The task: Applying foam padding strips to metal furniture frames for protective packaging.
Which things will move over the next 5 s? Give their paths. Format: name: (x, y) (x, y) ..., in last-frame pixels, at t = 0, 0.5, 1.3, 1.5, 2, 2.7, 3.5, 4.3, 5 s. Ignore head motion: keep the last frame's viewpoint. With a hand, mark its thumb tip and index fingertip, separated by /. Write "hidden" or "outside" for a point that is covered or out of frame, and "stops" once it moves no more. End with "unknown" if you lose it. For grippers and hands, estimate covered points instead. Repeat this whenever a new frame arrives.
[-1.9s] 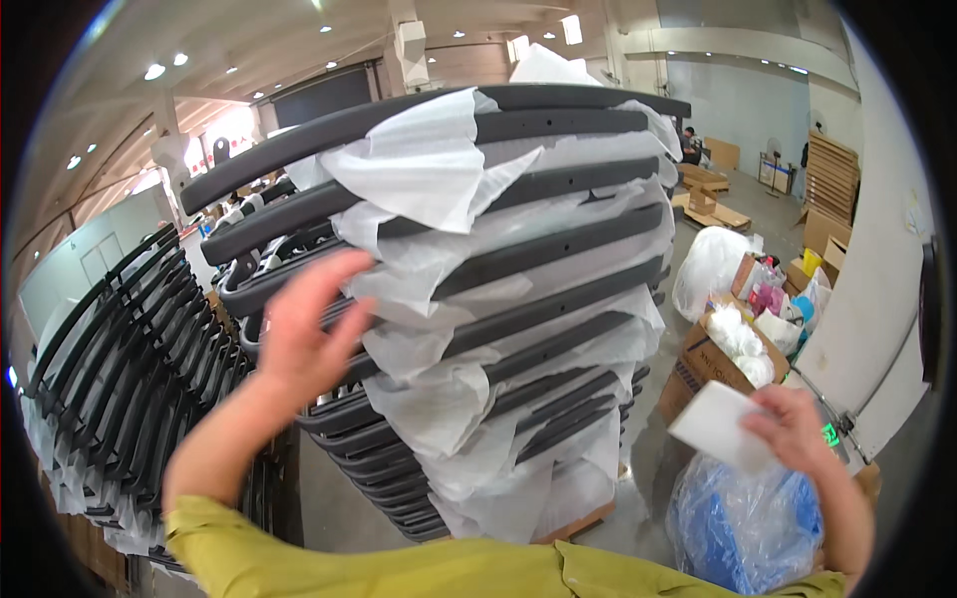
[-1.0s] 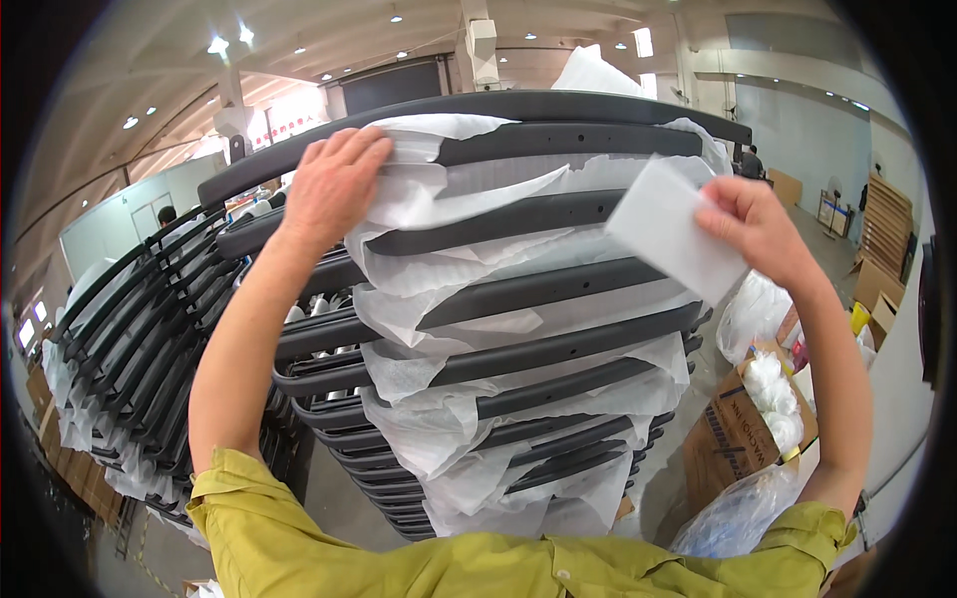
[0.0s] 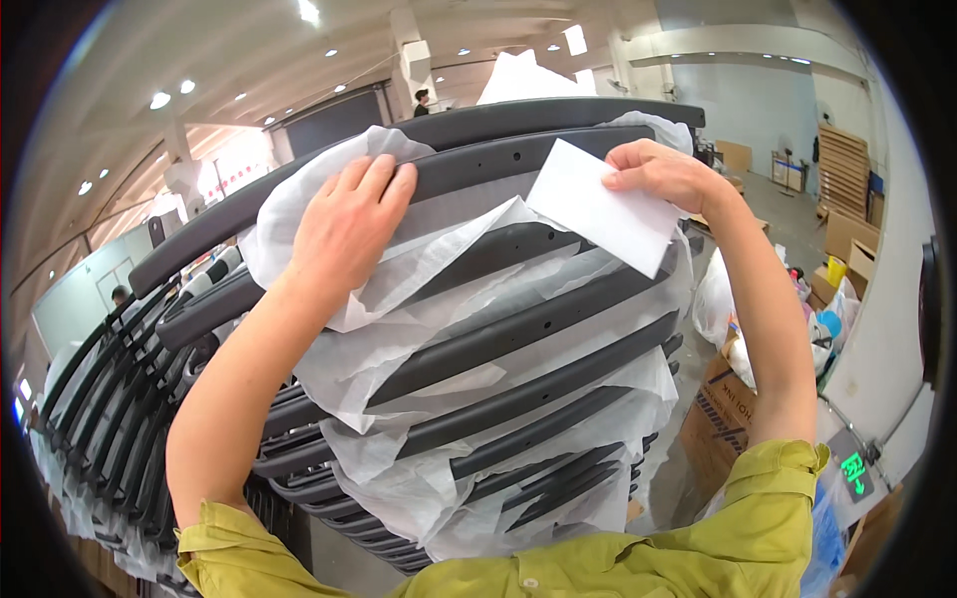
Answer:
white foam padding strip: (601, 206) (570, 224) (602, 199) (557, 253) (433, 281) (407, 272) (394, 252) (407, 239) (406, 232)
left hand: (391, 205)/(403, 175) (340, 227)/(341, 181) (348, 249)/(348, 209) (332, 250)/(336, 191) (357, 170)/(342, 189) (362, 175)/(365, 185) (379, 159)/(380, 144) (374, 147)/(367, 140) (371, 188)/(371, 174)
right hand: (605, 184)/(615, 191) (584, 202)/(577, 206) (615, 185)/(586, 177) (582, 223)/(559, 223) (440, 236)/(426, 238) (420, 232)/(404, 213) (412, 205)/(400, 181) (418, 245)/(411, 253) (439, 265)/(442, 251)

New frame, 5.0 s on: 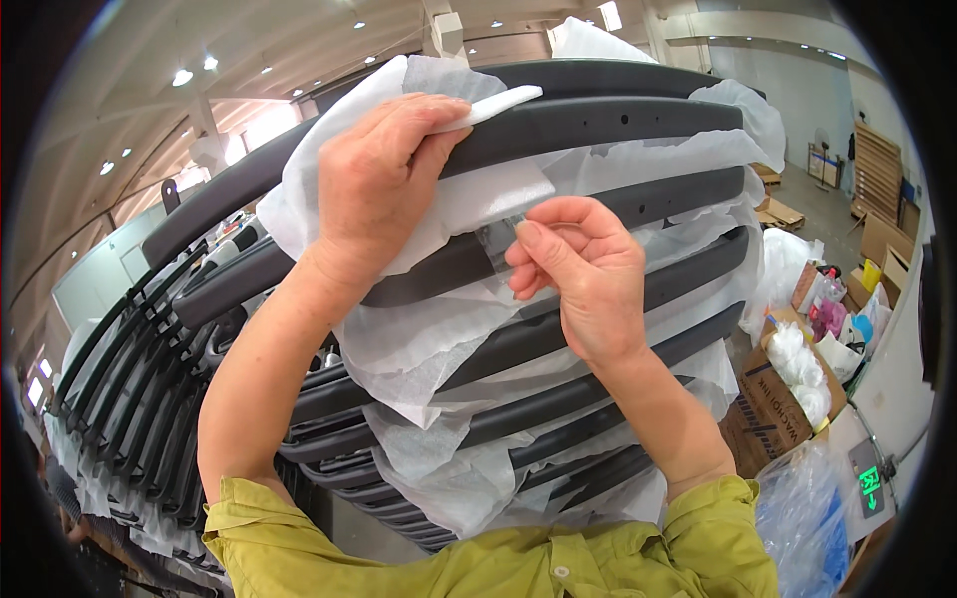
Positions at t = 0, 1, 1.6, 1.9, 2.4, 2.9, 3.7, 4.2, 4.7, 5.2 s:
white foam padding strip: (490, 187) (464, 142) (484, 136) (492, 137) (478, 141) (481, 142) (469, 141) stops
left hand: (454, 132)/(457, 114) (448, 167)/(440, 87) (462, 146)/(452, 102) (469, 151)/(458, 114) (462, 157)/(460, 113) (430, 167)/(449, 121) outside outside unknown
right hand: (534, 228)/(531, 213) (499, 119)/(503, 111) (462, 104)/(482, 97) (481, 86)/(486, 89) (527, 136)/(491, 114) (601, 129)/(566, 96) (730, 196)/(730, 173) outside outside outside

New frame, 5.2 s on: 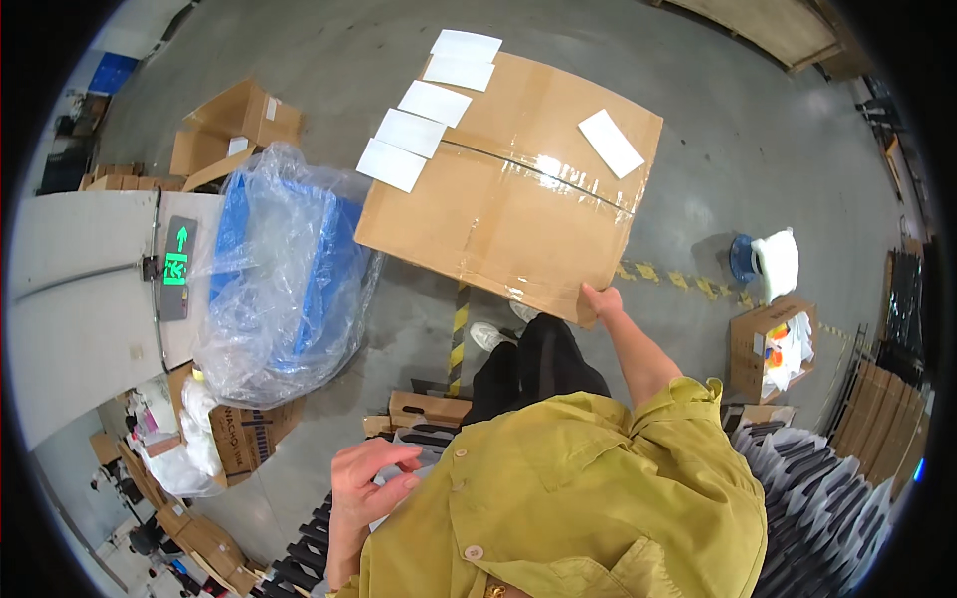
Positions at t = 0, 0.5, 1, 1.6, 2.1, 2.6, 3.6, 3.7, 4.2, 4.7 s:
white foam padding strip: (390, 164) (390, 164) (384, 157) (359, 288) (282, 527) outside outside outside hidden hidden
left hand: (419, 479)/(414, 451) (432, 424)/(429, 401) (421, 434)/(414, 423) (393, 406)/(364, 396) (282, 528)/(270, 522) unknown
right hand: (583, 287)/(595, 296) (495, 229)/(500, 225) (404, 194)/(397, 188) (370, 323)/(366, 315) (278, 509)/(259, 504) outside unknown

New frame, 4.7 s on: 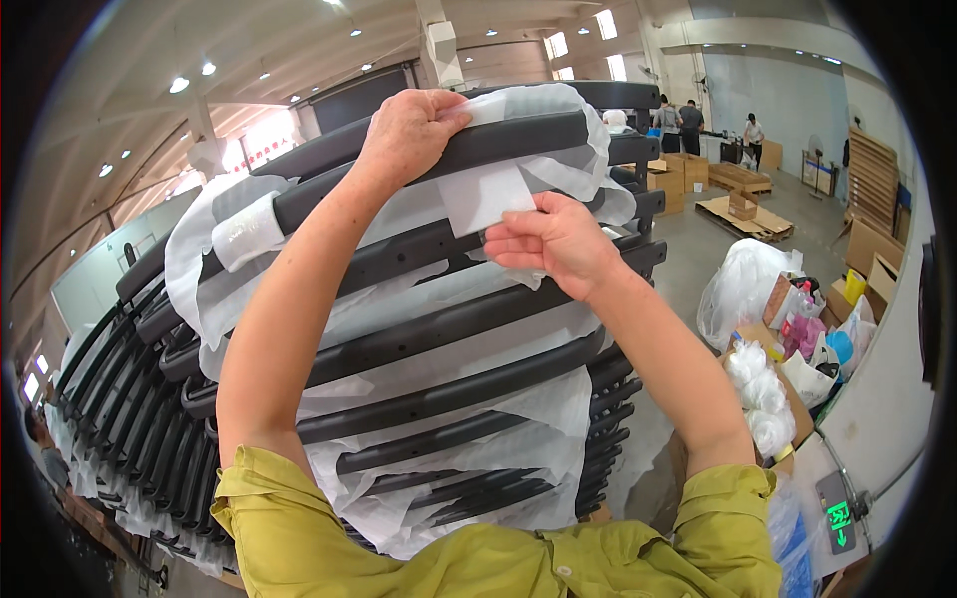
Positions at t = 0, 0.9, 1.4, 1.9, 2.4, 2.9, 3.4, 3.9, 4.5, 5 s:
white foam padding strip: (484, 197) (481, 188) (484, 160) (485, 145) (489, 135) (477, 141) (494, 135) (526, 126) (499, 127) (490, 136)
left hand: (466, 116)/(455, 109) (442, 99)/(428, 73) (462, 130)/(469, 115) (464, 158)/(482, 129) (472, 129)/(468, 121) (443, 119)/(443, 105) (467, 122)/(470, 126) (511, 113)/(505, 113) (506, 142)/(486, 123) (503, 161)/(491, 120)
right hand: (509, 214)/(505, 215) (509, 213)/(506, 224) (511, 212)/(508, 222) (503, 109)/(499, 110) (515, 84)/(501, 98) (498, 145)/(489, 119) (528, 180)/(533, 137) (573, 153)/(578, 143) (515, 157)/(522, 147) (533, 152)/(536, 146)

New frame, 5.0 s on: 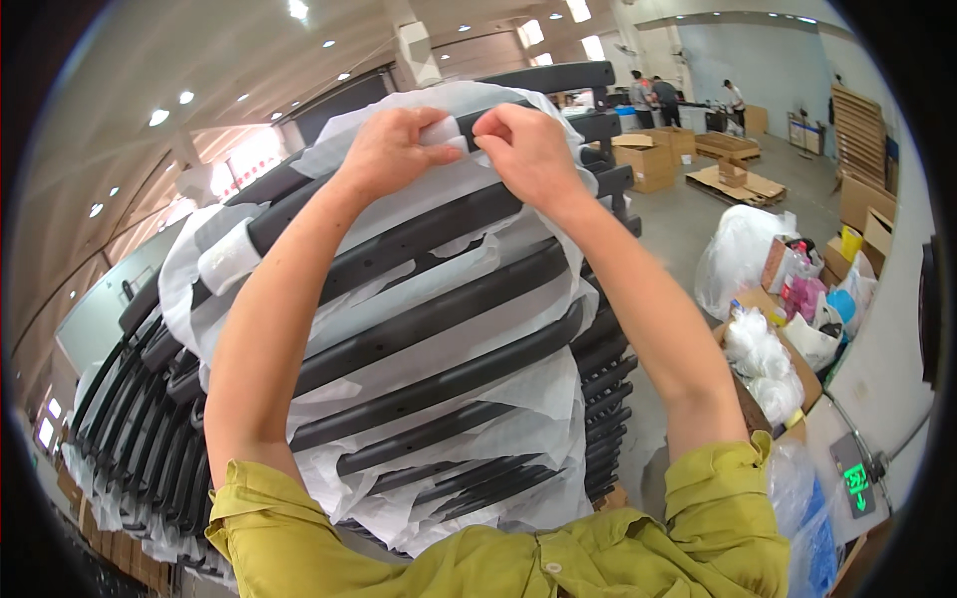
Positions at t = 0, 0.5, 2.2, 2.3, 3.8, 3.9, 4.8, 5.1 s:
right hand: (481, 144)/(485, 138) (558, 480)/(564, 481) unknown

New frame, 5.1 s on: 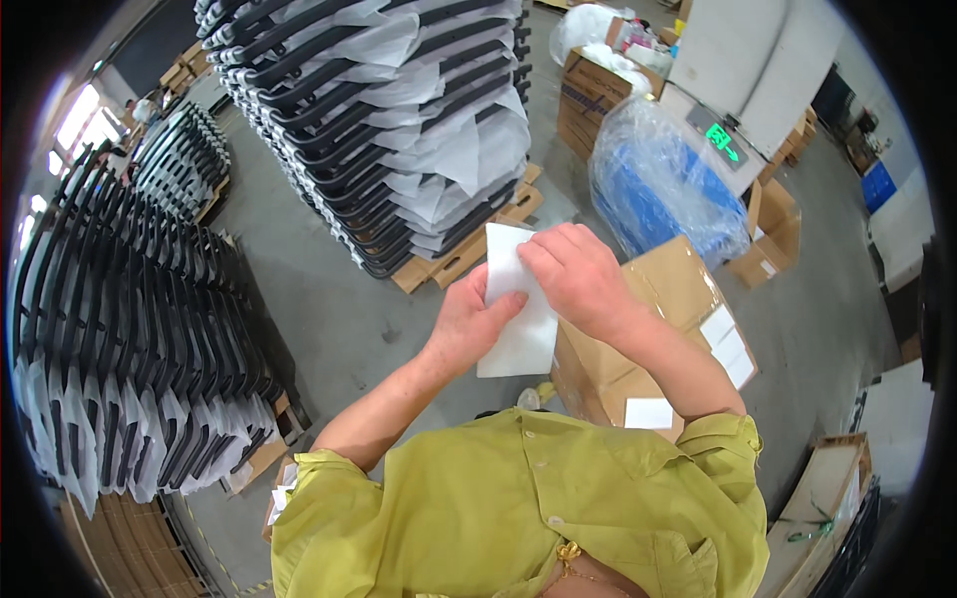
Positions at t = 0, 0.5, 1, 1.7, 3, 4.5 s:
white foam padding strip: (517, 302) (477, 223) (434, 116) outside outside outside
left hand: (524, 297)/(522, 274) (476, 204)/(475, 194) (418, 85)/(426, 78) outside outside outside
right hand: (542, 275)/(538, 258) (527, 121)/(524, 126) (505, 63)/(500, 60) outside outside outside

